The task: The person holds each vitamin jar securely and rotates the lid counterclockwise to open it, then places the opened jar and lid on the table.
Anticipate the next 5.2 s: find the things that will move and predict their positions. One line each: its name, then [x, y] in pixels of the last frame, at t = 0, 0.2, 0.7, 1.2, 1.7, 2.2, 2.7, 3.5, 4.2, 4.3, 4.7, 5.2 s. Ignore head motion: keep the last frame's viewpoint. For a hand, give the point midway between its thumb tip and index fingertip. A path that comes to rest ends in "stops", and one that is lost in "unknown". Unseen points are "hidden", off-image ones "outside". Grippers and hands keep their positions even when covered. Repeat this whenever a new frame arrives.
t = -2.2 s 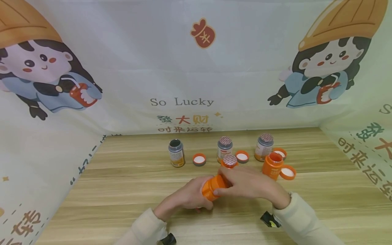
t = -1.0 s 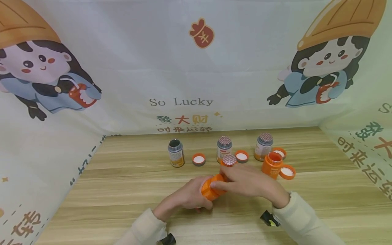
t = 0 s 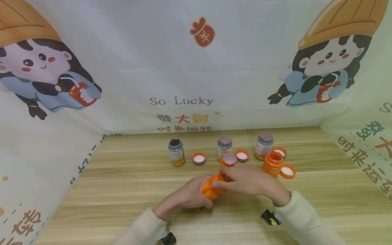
orange vitamin jar: [208, 190] [208, 190] [208, 190] [209, 190] [198, 178] [180, 171] [178, 172] stops
orange jar lid: [220, 181] [220, 181] [221, 181] [221, 182] [225, 175] [222, 170] [211, 160] [204, 162] [197, 173] [197, 175] [197, 180] [198, 179]
left hand: [210, 192] [209, 193] [209, 193] [208, 193] [200, 181] [183, 166] [180, 165] [178, 167] stops
right hand: [213, 180] [212, 180] [212, 180] [212, 181] [213, 172] [211, 167] [202, 159] [195, 157] [191, 169] [190, 170] [190, 174] [194, 163]

